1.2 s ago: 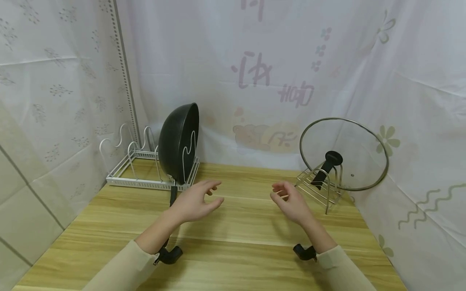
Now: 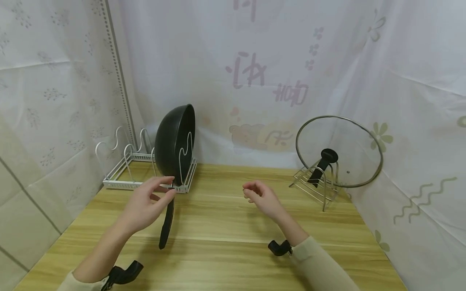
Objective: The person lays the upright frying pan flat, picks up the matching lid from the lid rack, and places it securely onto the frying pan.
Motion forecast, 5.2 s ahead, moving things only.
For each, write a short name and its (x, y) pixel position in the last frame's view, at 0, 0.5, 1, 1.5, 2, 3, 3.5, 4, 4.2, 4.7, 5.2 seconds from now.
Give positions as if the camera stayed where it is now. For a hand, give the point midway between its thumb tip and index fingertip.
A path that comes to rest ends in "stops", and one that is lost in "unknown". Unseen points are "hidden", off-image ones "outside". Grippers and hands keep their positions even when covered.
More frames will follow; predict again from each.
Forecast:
left hand: (168, 186) (158, 191) (161, 207) (169, 218) (172, 220) (174, 223) (175, 224) (170, 227) stops
right hand: (238, 190) (222, 190) (206, 188) (192, 190) (177, 190) (159, 191) stops

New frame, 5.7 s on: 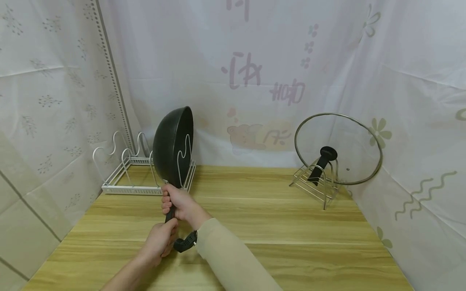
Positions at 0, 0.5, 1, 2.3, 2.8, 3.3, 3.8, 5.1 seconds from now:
black frying pan: (173, 149) (174, 148) (173, 147) (171, 139) (170, 134) (167, 129) (165, 123) (162, 109)
left hand: (167, 231) (167, 231) (168, 231) (167, 226) (165, 225) (164, 224) (162, 223) (159, 220)
right hand: (156, 193) (156, 193) (157, 192) (155, 188) (153, 185) (151, 183) (149, 180) (146, 174)

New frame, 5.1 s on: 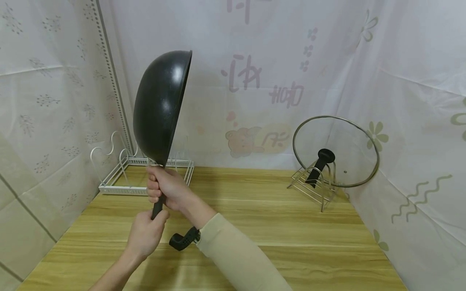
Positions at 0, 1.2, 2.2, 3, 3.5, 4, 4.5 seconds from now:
black frying pan: (160, 110) (175, 103) (191, 110) (197, 113) (204, 115) (205, 115) (208, 117)
left hand: (155, 221) (163, 218) (174, 222) (179, 223) stops
right hand: (143, 175) (153, 171) (166, 172) (173, 173) (179, 172) stops

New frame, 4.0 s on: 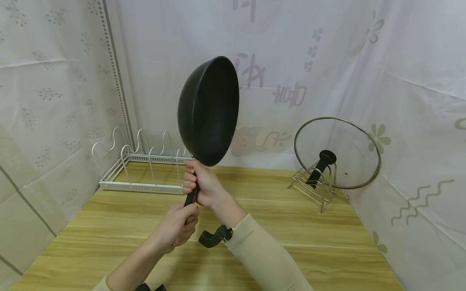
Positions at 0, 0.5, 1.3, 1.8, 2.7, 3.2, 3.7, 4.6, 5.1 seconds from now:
black frying pan: (208, 113) (211, 115) (221, 124) (227, 130) (232, 136) (235, 139) (237, 142) (243, 147) (244, 152)
left hand: (184, 219) (183, 220) (183, 219) (182, 218) (185, 216) (186, 215) (189, 216) (194, 218) (196, 220)
right hand: (183, 168) (184, 169) (191, 170) (196, 170) (202, 170) (204, 172) (207, 173) (212, 178) (214, 181)

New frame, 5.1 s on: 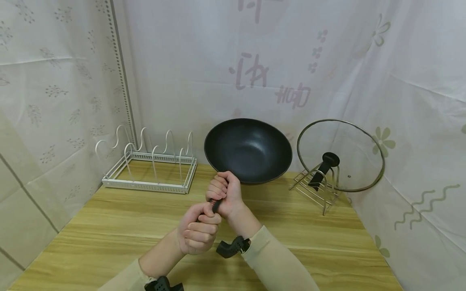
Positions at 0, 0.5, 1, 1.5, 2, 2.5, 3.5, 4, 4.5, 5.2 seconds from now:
black frying pan: (248, 153) (248, 157) (248, 161) (249, 164) (250, 167) (251, 170) (251, 175) stops
left hand: (199, 219) (200, 221) (201, 222) (202, 222) (203, 224) (204, 225) (204, 228) (204, 230) unknown
right hand: (217, 181) (218, 183) (219, 185) (220, 188) (220, 190) (221, 192) (221, 197) stops

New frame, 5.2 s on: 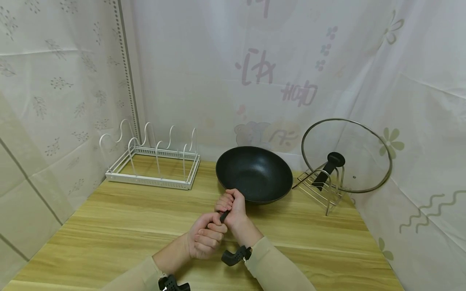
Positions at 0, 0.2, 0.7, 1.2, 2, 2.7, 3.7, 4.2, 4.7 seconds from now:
left hand: (207, 228) (207, 227) (208, 227) (209, 228) (211, 229) (220, 226) (210, 217) (210, 211) (214, 209)
right hand: (224, 197) (224, 197) (224, 196) (223, 195) (220, 196) (217, 198) (242, 216) (258, 213) (285, 189)

